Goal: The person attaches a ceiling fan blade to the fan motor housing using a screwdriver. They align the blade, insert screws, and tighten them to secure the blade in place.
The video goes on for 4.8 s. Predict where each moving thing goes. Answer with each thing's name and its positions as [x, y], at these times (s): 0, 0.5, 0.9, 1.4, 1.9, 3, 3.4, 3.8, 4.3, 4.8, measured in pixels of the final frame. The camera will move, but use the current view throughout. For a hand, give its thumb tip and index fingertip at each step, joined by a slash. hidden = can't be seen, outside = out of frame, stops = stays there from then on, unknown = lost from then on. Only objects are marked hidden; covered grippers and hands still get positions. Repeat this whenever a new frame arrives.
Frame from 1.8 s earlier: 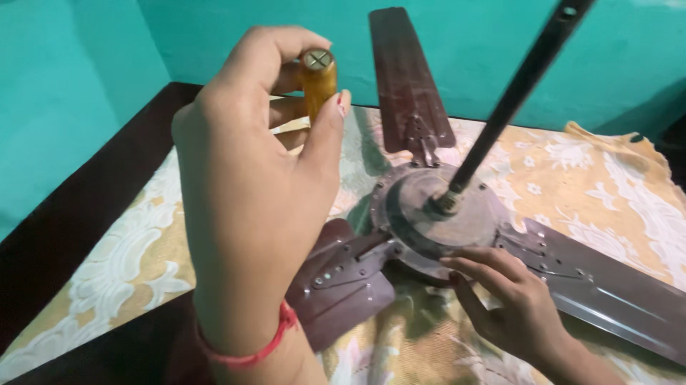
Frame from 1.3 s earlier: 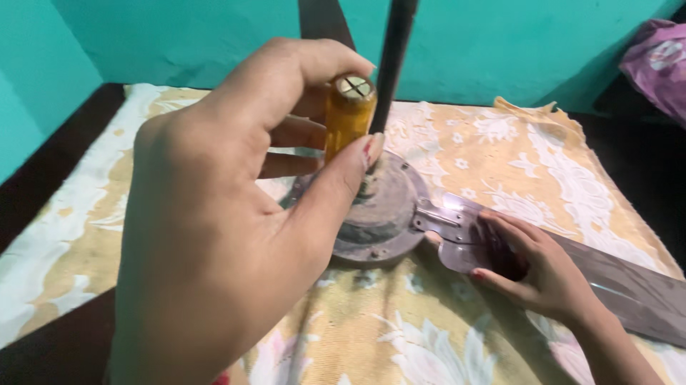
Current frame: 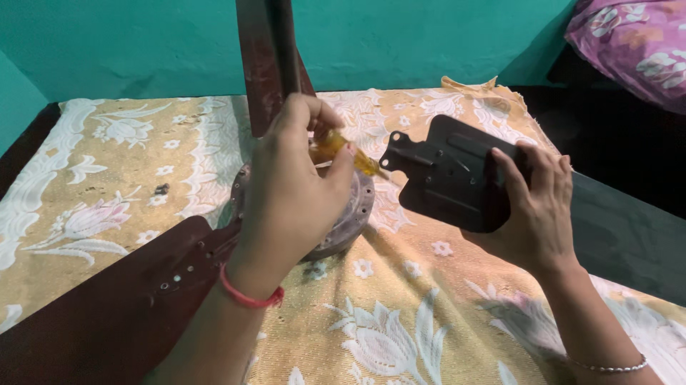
yellow-handled screwdriver: [359, 160] [389, 240] [392, 256] stops
dark brown fan blade: [606, 225] [592, 185] [580, 172] [549, 173] [500, 55] outside outside hidden outside outside
left hand: [354, 140]/[336, 120] [381, 257]/[372, 227] [411, 227]/[397, 189] [409, 184]/[404, 186] [346, 111]/[355, 123] [368, 174]/[243, 26] [383, 191]/outside [228, 111]/outside [78, 150]/outside [84, 211]/outside
right hand: [465, 226]/[496, 153] [467, 219]/[485, 157] [460, 226]/[441, 185] [446, 228]/[426, 193] [467, 189]/[525, 139] [502, 43]/[469, 48] [454, 48]/[424, 22] [329, 122]/[311, 66] [205, 251]/[174, 225] [187, 284]/[166, 250]

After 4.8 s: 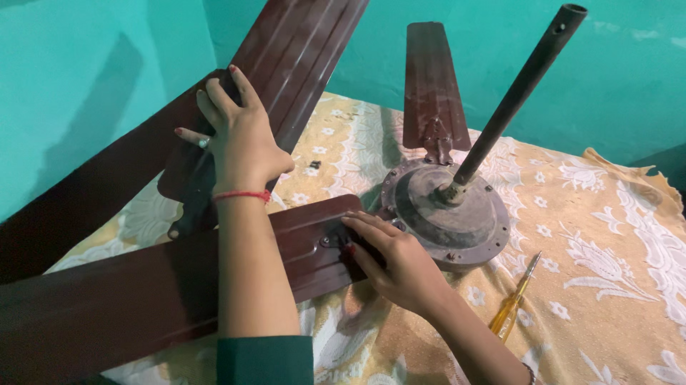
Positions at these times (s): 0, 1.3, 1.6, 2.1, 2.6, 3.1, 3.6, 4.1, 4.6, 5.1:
dark brown fan blade: [284, 75] [233, 147] [224, 160] [217, 167] [221, 165] [223, 166] [224, 164] [228, 166] [254, 159] [254, 159]
left hand: [286, 167]/[227, 72] [226, 227]/[179, 168] [214, 239]/[166, 179] [206, 242]/[165, 183] [200, 248]/[162, 179] [205, 245]/[175, 219] [214, 245]/[181, 207] [198, 243]/[180, 214] [366, 189]/[344, 163] [472, 161]/[464, 155]
right hand: [354, 250]/[347, 218] [227, 202]/[243, 182] [235, 216]/[234, 214] [242, 219]/[234, 213] [243, 216]/[238, 210] [243, 215]/[252, 213] [231, 193]/[231, 183] [396, 230]/[385, 197] [498, 236]/[494, 215] [499, 244]/[497, 218]

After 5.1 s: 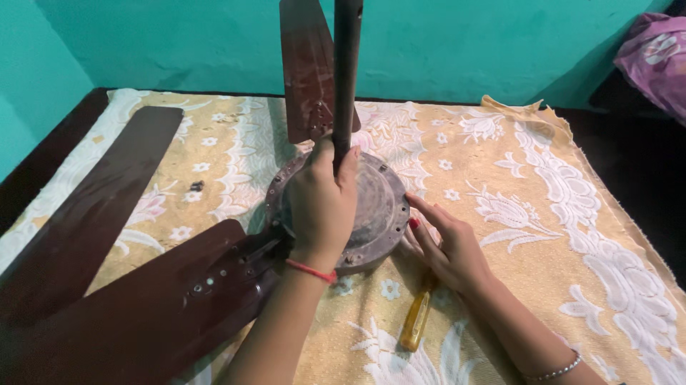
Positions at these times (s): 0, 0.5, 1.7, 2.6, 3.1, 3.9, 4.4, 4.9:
ceiling fan motor with downrod and blades: [359, 205] [356, 204] [341, 205] [345, 206] [347, 208] [350, 216] [332, 213] [327, 222]
left hand: [353, 148]/[346, 141] [355, 157]/[349, 146] [306, 270]/[281, 200] [347, 154]/[340, 154] [336, 145]/[329, 151] [347, 159]/[332, 163] [340, 143]/[323, 147] [337, 165]/[324, 163]
right hand: [413, 225]/[408, 196] [413, 232]/[409, 197] [417, 234]/[412, 208] [414, 168]/[399, 171] [380, 144]/[357, 144] [444, 157]/[430, 163] [462, 204]/[457, 209] [481, 232]/[472, 234]

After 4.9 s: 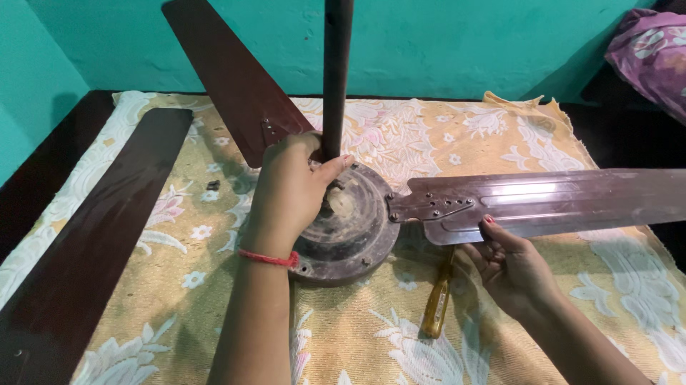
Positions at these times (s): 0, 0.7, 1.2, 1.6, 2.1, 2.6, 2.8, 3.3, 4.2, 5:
yellow-handled screwdriver: [442, 282] [442, 282] [442, 282] [442, 282] [442, 282] [442, 282] [442, 282] [442, 282] [442, 282] [474, 307]
ceiling fan motor with downrod and blades: [337, 216] [334, 215] [336, 214] [337, 213] [337, 210] [303, 212] [324, 211] stops
left hand: [345, 160]/[332, 159] [348, 158]/[331, 153] [344, 155]/[330, 154] [346, 153]/[330, 147] [347, 140]/[324, 106] [424, 140]/[415, 113] [436, 185]/[410, 172] [431, 195]/[408, 192] [442, 203]/[433, 205] [452, 307]/[449, 305]
right hand: [487, 222]/[479, 224] [465, 281]/[439, 278] [440, 288]/[423, 187] [435, 289]/[421, 192] [433, 291]/[420, 189] [428, 288]/[417, 197] [425, 286]/[417, 200] [423, 278]/[410, 200] [429, 279]/[403, 204] [441, 250]/[427, 187]

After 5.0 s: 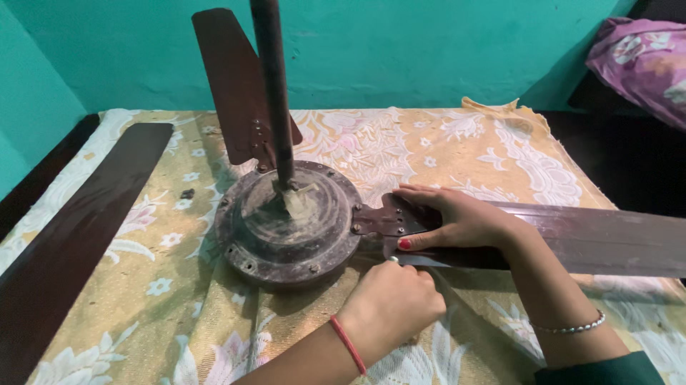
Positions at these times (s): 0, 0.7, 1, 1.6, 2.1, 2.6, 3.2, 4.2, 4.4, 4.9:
yellow-handled screwdriver: [433, 316] [471, 340] [468, 303] [506, 297] [308, 129] [358, 121] [349, 99] [358, 109] stops
left hand: [418, 311]/[416, 309] [424, 278]/[434, 277] [483, 360]/[499, 346] [461, 295]/[488, 271] [336, 132]/[270, 46] [373, 129]/[367, 46] [367, 105]/[352, 28] [369, 112]/[356, 34] [366, 112]/[353, 34] [363, 114]/[354, 35]
right hand: [405, 251]/[394, 188] [414, 246]/[399, 189] [404, 244]/[400, 188] [413, 244]/[399, 190] [398, 244]/[388, 190] [371, 243]/[363, 203] [376, 232]/[383, 192] [378, 203]/[377, 191] stops

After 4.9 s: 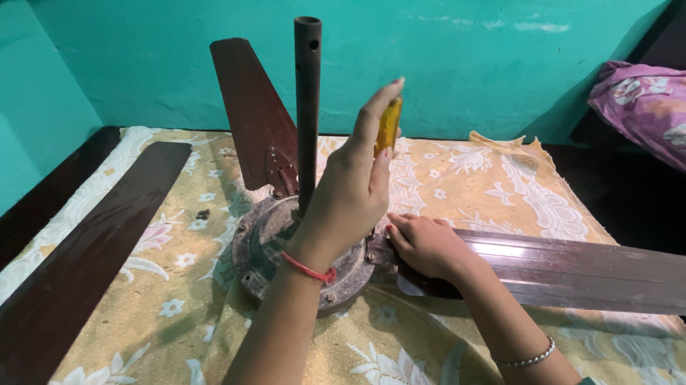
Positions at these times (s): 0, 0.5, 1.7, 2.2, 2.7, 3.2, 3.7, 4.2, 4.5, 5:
yellow-handled screwdriver: [385, 141] [411, 136] [390, 169] [404, 135] [396, 166] [394, 165] [399, 162] [399, 166] [385, 172] [381, 166]
left hand: [390, 149]/[389, 80] [422, 140]/[427, 92] [411, 109]/[405, 95] [422, 117]/[416, 93] [431, 110]/[427, 95] [421, 125]/[412, 113] [428, 129]/[405, 112] [421, 153]/[393, 128] [392, 152]/[393, 137] [398, 132]/[402, 113]
right hand: [393, 229]/[390, 217] [391, 228]/[390, 223] [392, 229]/[388, 217] [392, 230]/[390, 219] [391, 234]/[391, 223] [431, 317]/[403, 220] stops

